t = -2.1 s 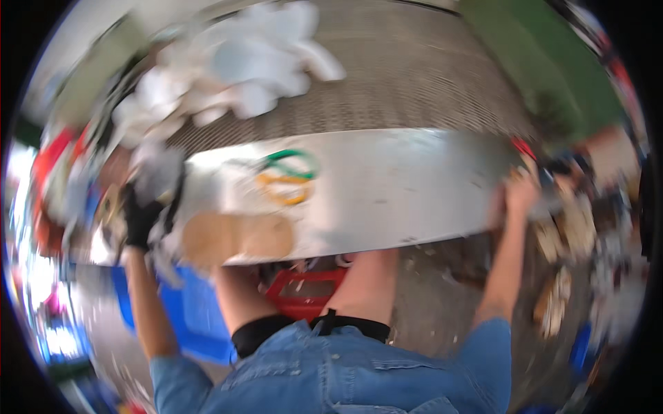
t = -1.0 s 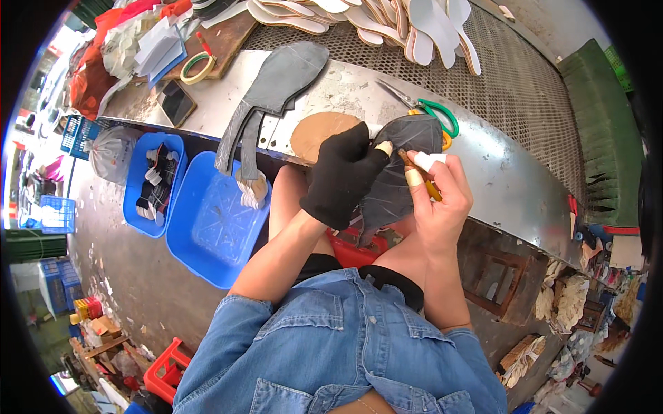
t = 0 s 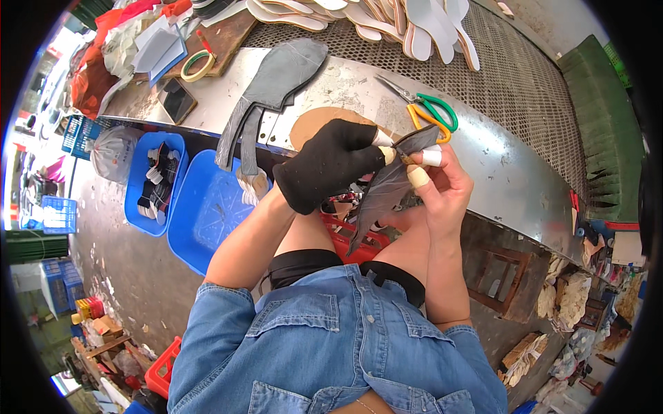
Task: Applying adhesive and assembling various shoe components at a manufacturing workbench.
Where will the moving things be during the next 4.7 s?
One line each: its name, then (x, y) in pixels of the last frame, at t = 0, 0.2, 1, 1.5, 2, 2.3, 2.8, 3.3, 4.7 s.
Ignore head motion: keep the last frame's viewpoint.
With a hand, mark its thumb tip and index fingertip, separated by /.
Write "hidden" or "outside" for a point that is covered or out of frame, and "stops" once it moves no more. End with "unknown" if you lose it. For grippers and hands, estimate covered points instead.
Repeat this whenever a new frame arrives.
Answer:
wooden-handled awl: (410, 161) (412, 165) (410, 159) (409, 158) (409, 158) (411, 158) (411, 158) (409, 162) (443, 216)
brown leather shoe upper with dark backing: (385, 186) (381, 178) (394, 167) (389, 163) (391, 171) (395, 172) (400, 172) (398, 170) (283, 83)
clear plastic backing film: hidden hidden hidden hidden hidden hidden (403, 176) (400, 175) (388, 185)
left hand: (383, 154)/(380, 161) (383, 151)/(375, 161) (384, 151)/(393, 140) (376, 148)/(379, 145) (382, 152)/(387, 140) (384, 155)/(391, 145) (389, 155)/(397, 143) (384, 161)/(394, 150) (197, 38)/(207, 28)
right hand: (408, 171)/(413, 159) (411, 173)/(415, 160) (411, 163)/(416, 154) (409, 165)/(413, 157) (410, 165)/(414, 157) (412, 166)/(416, 157) (417, 164)/(419, 157) (413, 169)/(417, 161) (436, 221)/(436, 215)

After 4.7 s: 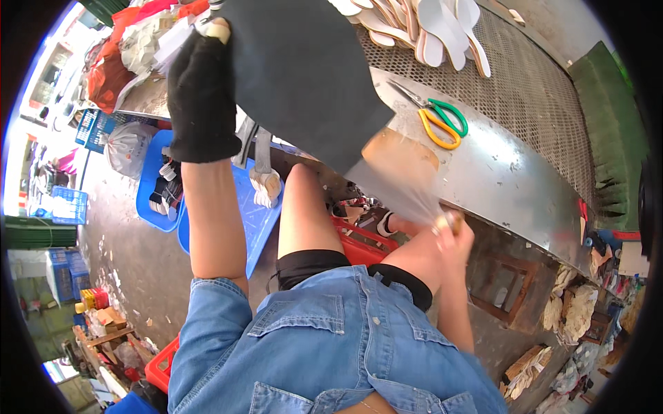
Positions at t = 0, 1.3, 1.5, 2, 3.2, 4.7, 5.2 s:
wooden-handled awl: (453, 220) (426, 157) (426, 161) (421, 154) (441, 181) (451, 161) (453, 170)
brown leather shoe upper with dark backing: (300, 83) (399, 149) (401, 152) (400, 163) (389, 142) (401, 88) (427, 111)
clear plastic backing film: hidden hidden hidden (408, 163) (383, 163) hidden hidden
left hand: (220, 36)/(229, 27) (387, 133)/(381, 135) (394, 143)/(382, 148) (397, 145)/(383, 152) (383, 106)/(377, 112) (413, 139)/(399, 129) (430, 153)/(429, 135)
right hand: (445, 225)/(446, 220) (420, 156)/(421, 139) (417, 160)/(420, 141) (416, 163)/(425, 147) (412, 159)/(422, 128) (424, 153)/(431, 143) (419, 166)/(438, 136)

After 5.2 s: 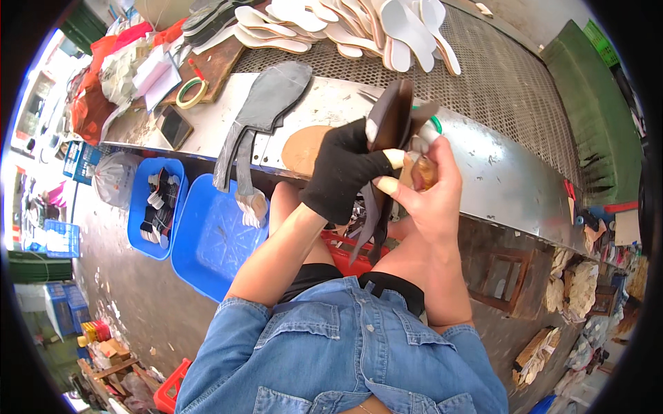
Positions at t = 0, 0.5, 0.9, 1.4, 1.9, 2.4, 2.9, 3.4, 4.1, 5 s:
wooden-handled awl: (423, 172) (522, 170) (550, 171) (539, 172) (413, 169) (396, 155) (404, 171) (391, 158) (387, 157) (405, 155)
brown leather shoe upper with dark backing: (390, 119) (298, 198) (470, 160) (452, 139) stops
brown leather shoe upper with dark backing: (420, 118) (551, 231) (526, 175) (508, 167) stops
brown leather shoe upper with dark backing: (272, 96) (272, 96) (272, 96) (272, 96) (283, 96) (369, 156) (375, 169) (373, 178) (375, 166) (372, 133)
left hand: (398, 158)/(395, 141) (290, 169)/(304, 136) (462, 151)/(462, 130) (362, 82)/(348, 59) (285, 94)/(255, 64) (359, 143)/(347, 144) (365, 153)/(361, 148) (362, 155)/(360, 149) (359, 158)/(355, 155) (358, 167)/(357, 152)
right hand: (388, 173)/(405, 141) (557, 237)/(562, 217) (539, 176)/(538, 164) (529, 172)/(533, 161) (401, 177)/(395, 156) (389, 156)/(395, 142) (397, 172)/(401, 157) (387, 168)/(392, 157) (384, 170)/(386, 154) (379, 163)/(393, 150)

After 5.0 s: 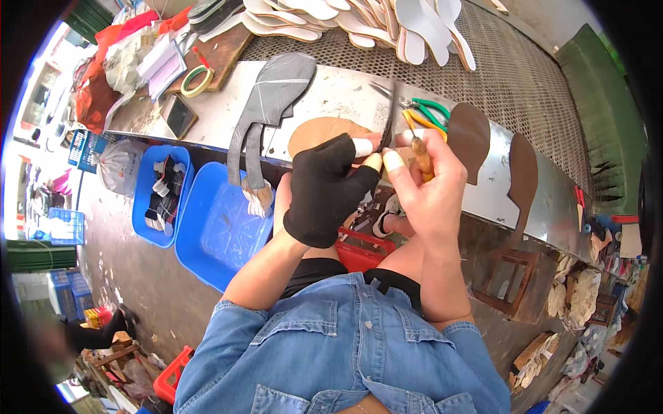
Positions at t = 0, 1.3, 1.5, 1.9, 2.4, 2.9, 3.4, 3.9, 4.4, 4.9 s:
wooden-handled awl: (422, 155) (448, 192) (478, 271) (503, 254) (416, 178) (420, 174) (409, 170) (415, 197) (443, 168) (437, 170)
brown leather shoe upper with dark backing: (387, 129) (322, 126) (296, 102) (397, 179) (394, 147) (390, 164) (390, 180) (372, 148) (397, 152) (389, 156)
clear plastic backing film: hidden (378, 175) (441, 243) hidden hidden hidden hidden hidden hidden hidden
clear plastic backing film: hidden hidden hidden hidden hidden hidden hidden (374, 152) (400, 161) (395, 157)
left hand: (370, 165)/(370, 149) (282, 94)/(285, 93) (218, 69)/(231, 55) (394, 137)/(393, 140) (384, 160)/(377, 150) (380, 146)/(368, 154) (379, 155)/(383, 157) (353, 136)/(354, 145) (382, 175)/(375, 161) (383, 166)/(374, 156)
right hand: (393, 161)/(408, 148) (429, 190)/(427, 188) (472, 272)/(479, 266) (482, 258)/(501, 242) (396, 181)/(399, 152) (409, 171)/(414, 154) (399, 171)/(407, 157) (413, 198)/(416, 179) (406, 165)/(417, 161) (398, 168)/(401, 161)

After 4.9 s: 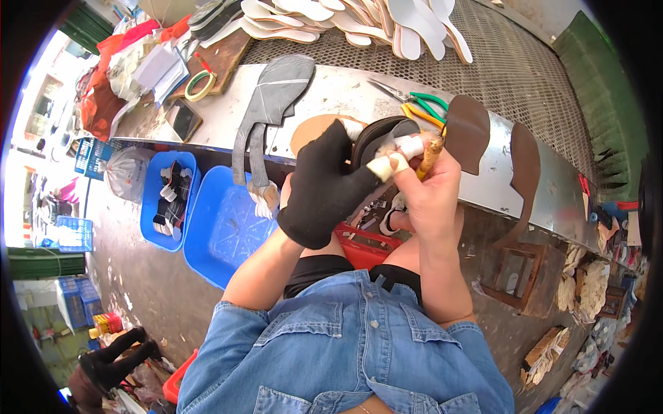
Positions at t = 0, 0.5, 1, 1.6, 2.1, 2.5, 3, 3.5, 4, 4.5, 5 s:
wooden-handled awl: (430, 155) (486, 242) (521, 252) (422, 177) (427, 177) (532, 199) (586, 216) (551, 169) (500, 185) (417, 200) (411, 136)
brown leather shoe upper with dark backing: (381, 143) (301, 119) (417, 207) (387, 131) (387, 125) (311, 147) (436, 193) (484, 121) (459, 126) stops
brown leather shoe upper with dark backing: hidden hidden hidden hidden (402, 134) (553, 211) (564, 216) (524, 163) stops
pair of dark-backed leather shoe uppers: (279, 89) (279, 89) (279, 89) (279, 89) (279, 89) (279, 89) (279, 89) (279, 89) (285, 83) (286, 92) (357, 132)
clear plastic backing film: (388, 145) (428, 214) hidden hidden hidden hidden hidden hidden hidden hidden hidden
left hand: (377, 154)/(368, 146) (210, 81)/(227, 73) (399, 154)/(405, 142) (382, 157)/(381, 143) (400, 163)/(397, 141) (268, 128)/(288, 100) (410, 175)/(412, 152) (468, 111)/(464, 95) (294, 79)/(265, 67) (288, 80)/(262, 71) (353, 114)/(338, 112)
right hand: (392, 155)/(395, 149) (470, 243)/(475, 242) (499, 257)/(509, 242) (397, 171)/(400, 154) (386, 181)/(406, 146) (573, 232)/(573, 210) (575, 217)/(577, 193) (543, 167)/(544, 157) (484, 186)/(481, 175) (401, 202)/(397, 186) (405, 142)/(412, 123)

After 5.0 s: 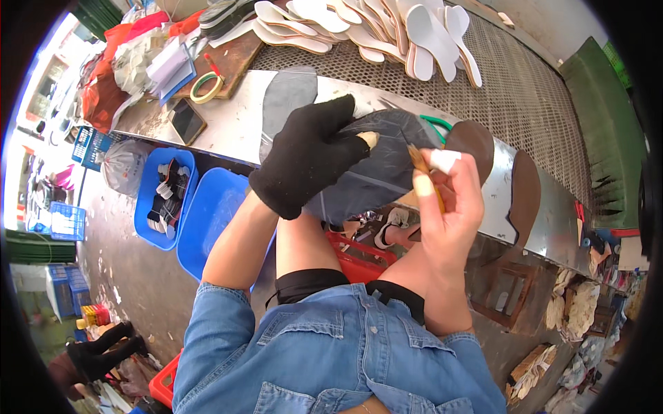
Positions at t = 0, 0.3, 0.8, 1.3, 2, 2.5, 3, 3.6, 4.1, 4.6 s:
wooden-handled awl: (424, 171) (427, 190) (412, 182) (412, 216) (415, 231) (435, 223) (453, 214) (418, 204) (411, 192) (402, 194)
pair of dark-backed leather shoe uppers: (373, 166) (396, 187) (388, 203) (380, 175) (379, 181) (373, 159) (412, 194) (394, 208) (395, 213) (389, 216)
clear plastic backing film: hidden hidden (390, 200) (383, 203) (381, 180) (453, 315) hidden hidden hidden hidden
left hand: (367, 142)/(351, 138) (385, 163)/(365, 167) (380, 182)/(383, 172) (361, 157)/(362, 156) (361, 141)/(360, 137) (315, 101)/(329, 97) (368, 176)/(361, 144) (385, 179)/(381, 167) (385, 185)/(390, 179) (380, 191)/(384, 183)
right hand: (417, 176)/(426, 158) (418, 187)/(426, 172) (406, 194)/(414, 180) (403, 223)/(409, 206) (404, 216)/(407, 208) (474, 319)/(483, 314) (418, 207)/(433, 213) (414, 198)/(421, 194) (409, 203)/(417, 194) (405, 206)/(411, 193)

